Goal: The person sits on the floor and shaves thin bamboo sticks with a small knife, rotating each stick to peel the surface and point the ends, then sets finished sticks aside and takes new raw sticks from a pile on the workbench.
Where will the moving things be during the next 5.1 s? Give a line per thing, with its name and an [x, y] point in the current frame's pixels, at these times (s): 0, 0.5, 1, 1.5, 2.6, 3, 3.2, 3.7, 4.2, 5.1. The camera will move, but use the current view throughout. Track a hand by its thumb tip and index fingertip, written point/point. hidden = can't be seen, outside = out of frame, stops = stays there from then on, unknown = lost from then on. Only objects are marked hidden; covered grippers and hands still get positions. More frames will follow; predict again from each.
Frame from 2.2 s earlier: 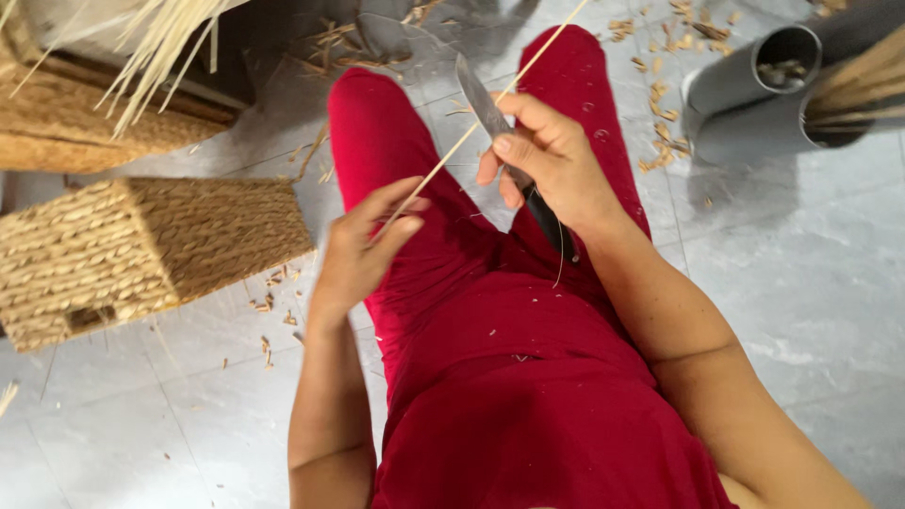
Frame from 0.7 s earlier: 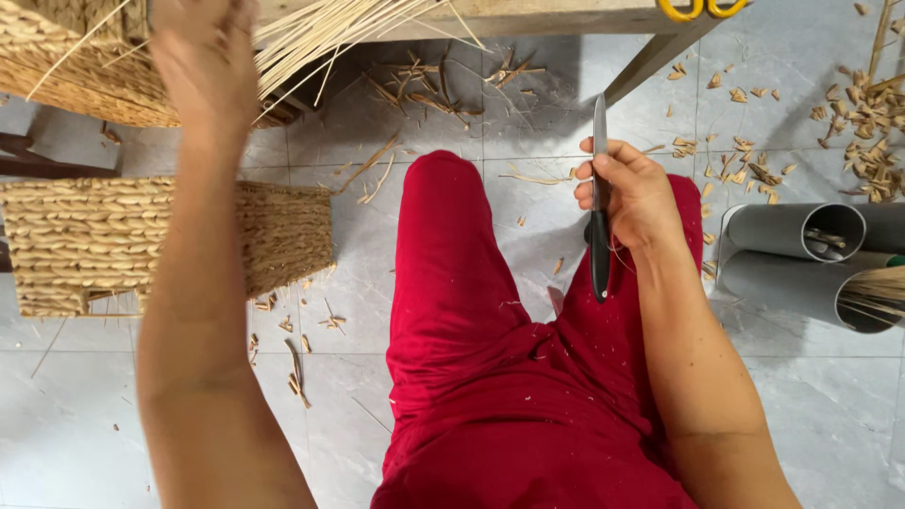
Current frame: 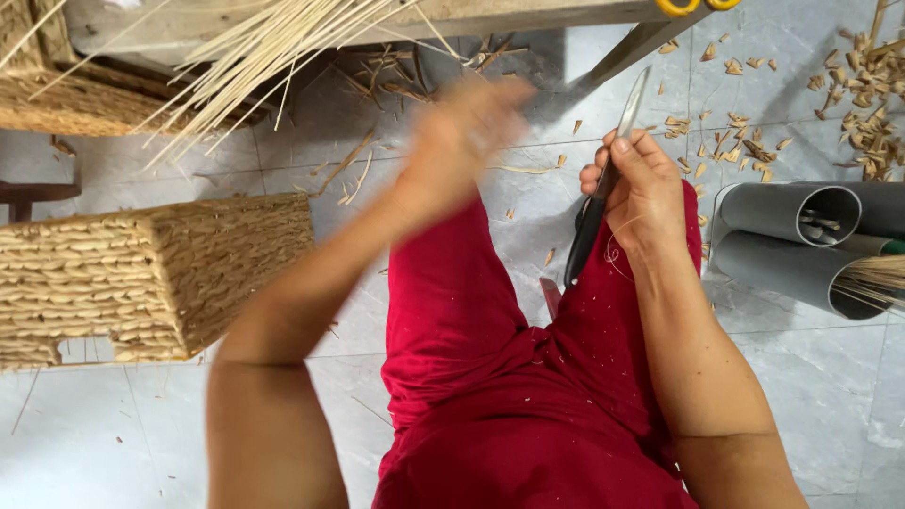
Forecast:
small knife with black handle: [605, 181] [446, 197] [419, 195] [410, 189] [565, 195] [569, 194] [567, 197] [555, 195] [554, 193] [548, 200]
left hand: [511, 128]/[515, 92] [476, 208]/[470, 196] [444, 190]/[441, 184] [407, 185]/[429, 173] unknown
right hand: [621, 140]/[615, 143] [690, 220]/[698, 226] [597, 328]/[608, 304] [634, 292]/[635, 271] [567, 175]/[556, 167] [569, 175]/[557, 166] [565, 175]/[553, 167] [555, 172]/[544, 162] [554, 171]/[546, 162] [545, 176]/[537, 159]

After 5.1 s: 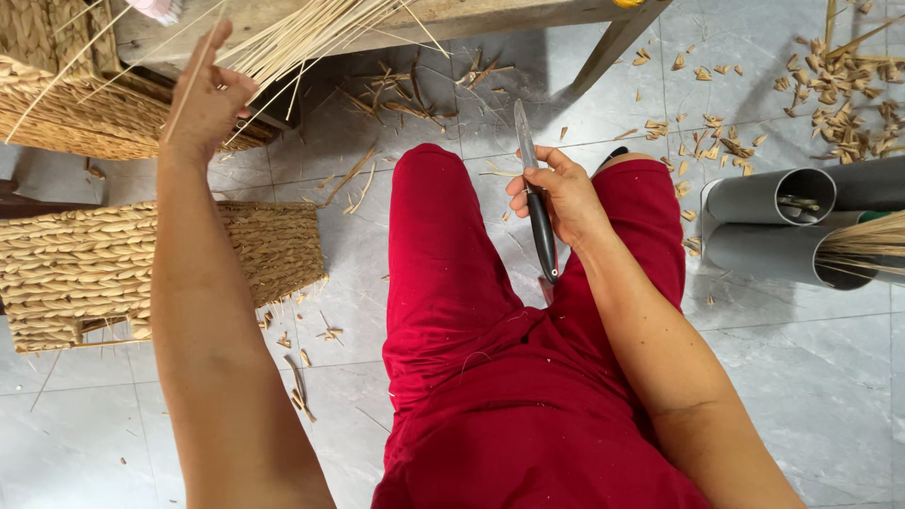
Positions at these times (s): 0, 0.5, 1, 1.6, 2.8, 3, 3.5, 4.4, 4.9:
small knife with black handle: [534, 191] [532, 191] [538, 199] [535, 208] [583, 161] [584, 167] [579, 143] [764, 231] [625, 267]
long thin bamboo stick: hidden [252, 115] [329, 70] [469, 173] [554, 151] [554, 159] [530, 158] [572, 237] [591, 245]
left hand: [253, 87]/[226, 29] [230, 45]/[256, 52] [309, 137]/[313, 119] [387, 284]/[389, 275] outside outside [529, 136]/[527, 96] [262, 376]/[273, 367] [554, 286]/[571, 276]
right hand: [530, 169]/[522, 155] [528, 170]/[517, 157] [536, 178]/[527, 160] [535, 181]/[514, 160] [568, 130]/[570, 129] [567, 137]/[571, 138] [547, 136]/[550, 139] [791, 175]/[787, 185] [603, 243]/[603, 246]

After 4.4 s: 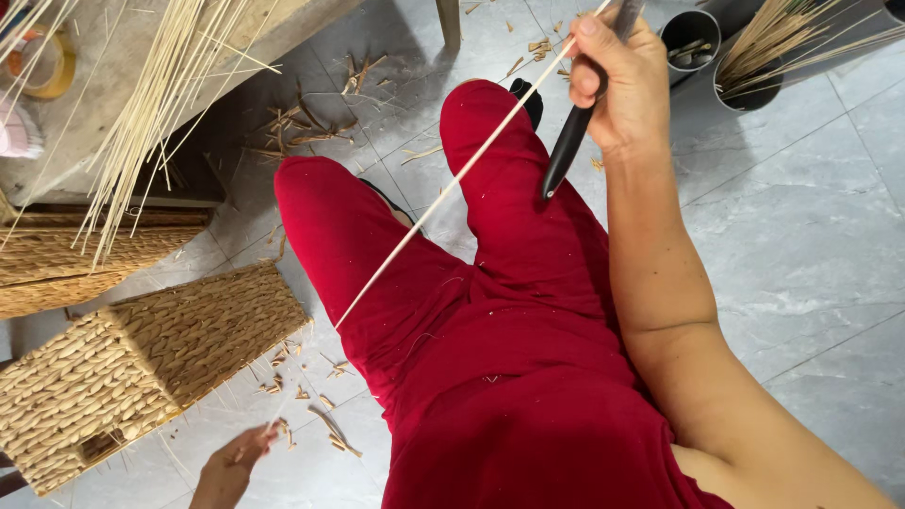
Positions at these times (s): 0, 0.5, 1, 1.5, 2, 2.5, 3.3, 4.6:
small knife with black handle: [595, 85] [474, 175] [616, 102] [490, 228] [569, 164] [631, 151] [496, 219] [512, 189]
long thin bamboo stick: [460, 177] [439, 171] [403, 198] [434, 215] [443, 219] [417, 214] [428, 223] [422, 218]
left hand: [264, 429]/[275, 418] [429, 223]/[444, 208] [380, 281]/[401, 270] [408, 280]/[431, 269] [393, 299]/[414, 290] [370, 300]/[391, 294] [390, 278]/[408, 277] [383, 277]/[398, 275]
right hand: [585, 22]/[589, 33] [442, 163]/[446, 166] [658, 23]/[596, 45] [468, 207]/[436, 169] [551, 122]/[529, 102] [629, 73]/[620, 94] [476, 192]/[453, 182] [495, 160]/[473, 149]

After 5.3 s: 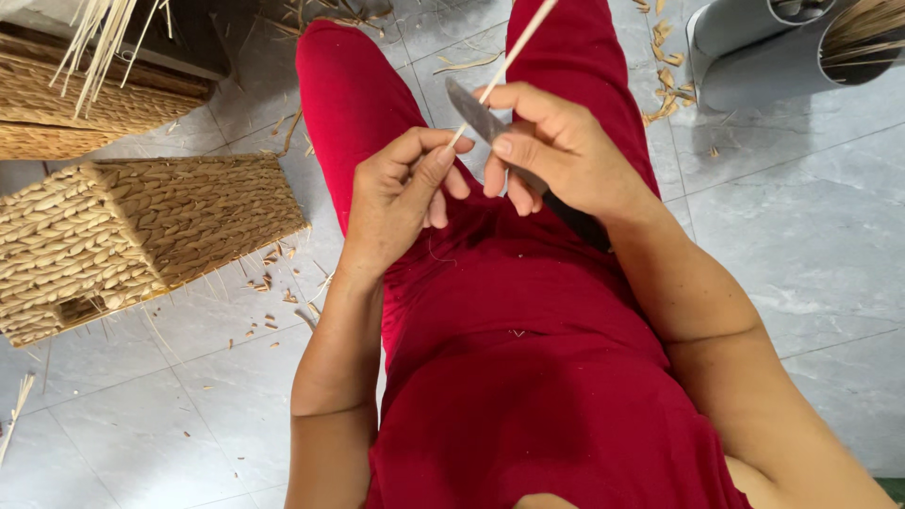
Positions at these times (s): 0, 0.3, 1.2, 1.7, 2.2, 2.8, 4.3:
small knife with black handle: [526, 164] [530, 159] [555, 132] [553, 141] [551, 140] [595, 110] [610, 89]
long thin bamboo stick: [468, 120] [466, 123] [472, 121] [496, 97] [496, 99] [481, 112] [471, 128]
left hand: [442, 154]/[460, 149] [435, 160]/[449, 161] [442, 155]/[454, 145] [482, 106]/[484, 102] [487, 107]/[481, 107] [460, 132]/[473, 133] [439, 166]/[453, 168]
right hand: [513, 133]/[485, 94] [508, 128]/[480, 94] [539, 99]/[509, 51] [536, 112]/[499, 62] [539, 113]/[497, 71] [571, 69]/[538, 27] [598, 25]/[578, 27]

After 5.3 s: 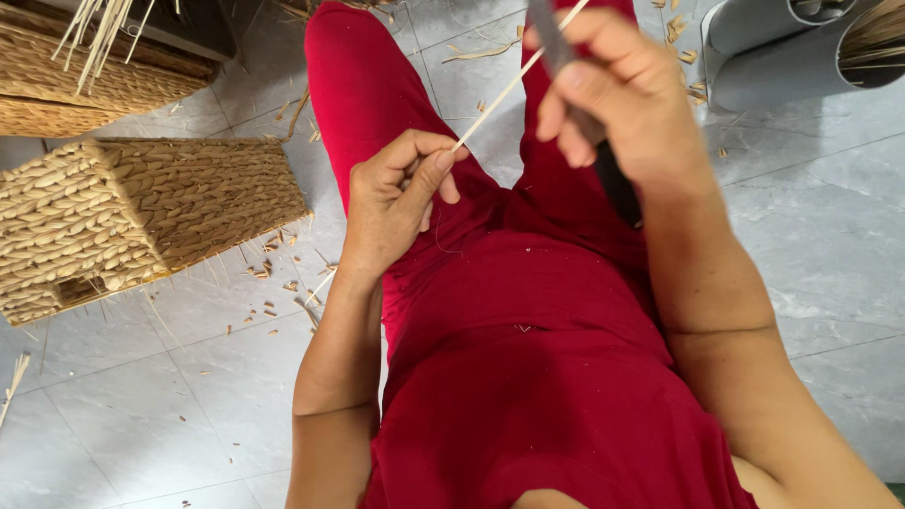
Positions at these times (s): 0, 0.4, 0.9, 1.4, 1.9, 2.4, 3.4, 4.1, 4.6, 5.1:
small knife with black handle: [583, 106] [581, 114] [534, 153] [649, 90] [585, 99] [534, 140] [570, 112] [583, 95] [556, 110] [570, 110]
long thin bamboo stick: [481, 119] [485, 115] [476, 116] [484, 111] [482, 116] [476, 108] [452, 102] [448, 110] [465, 113] [472, 110]
left hand: [447, 152]/[460, 152] [459, 140]/[472, 141] [456, 140]/[467, 143] [450, 146]/[461, 151] [442, 158]/[453, 159] [459, 133]/[468, 130] [428, 116]/[437, 110] [421, 132]/[418, 139] [436, 142]/[446, 132] [438, 143]/[440, 137]
right hand: [571, 70]/[546, 48] [563, 80]/[542, 54] [515, 111]/[489, 90] [628, 30]/[606, 45] [579, 55]/[552, 25] [516, 100]/[491, 71] [547, 51]/[532, 71] [572, 27]/[562, 46] [528, 72]/[503, 41] [559, 65]/[537, 52]

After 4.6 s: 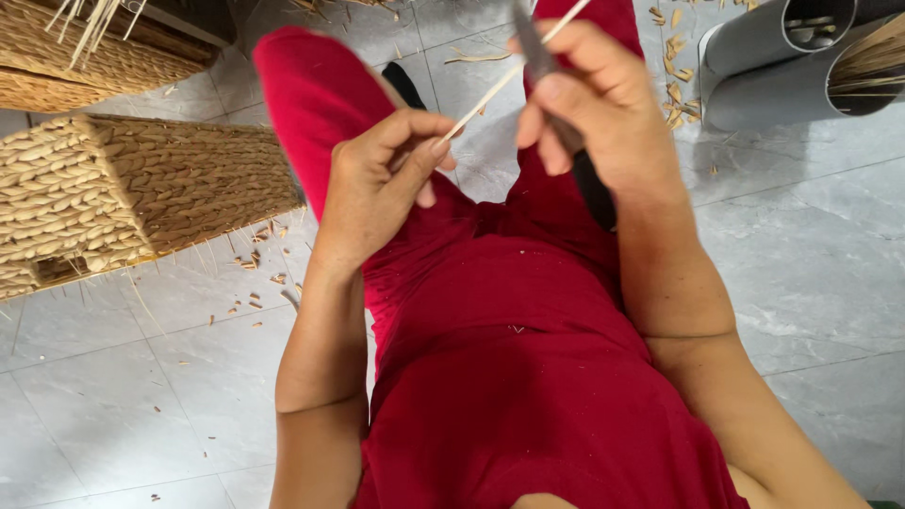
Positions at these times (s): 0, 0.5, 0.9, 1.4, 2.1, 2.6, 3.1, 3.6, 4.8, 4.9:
small knife with black handle: [563, 116] [575, 118] [562, 120] [569, 117] [639, 106] [540, 143] [570, 125] [570, 126] [527, 134] [531, 133]
long thin bamboo stick: [472, 113] [479, 110] [483, 111] [475, 110] [483, 104] [477, 111] [479, 104] [474, 107] [486, 101] [487, 102]
left hand: [442, 140]/[452, 131] [443, 141]/[446, 135] [451, 144]/[466, 122] [447, 135]/[451, 125] [454, 131]/[456, 126] [460, 137]/[467, 126] [445, 130]/[447, 118] [435, 136]/[434, 123] [453, 133]/[464, 107] [468, 121]/[477, 105]
right hand: [537, 77]/[514, 44] [568, 72]/[547, 58] [560, 72]/[539, 45] [543, 84]/[522, 53] [625, 30]/[605, 12] [530, 114]/[509, 73] [552, 87]/[530, 52] [558, 73]/[544, 38] [521, 98]/[505, 72] [521, 95]/[504, 66]

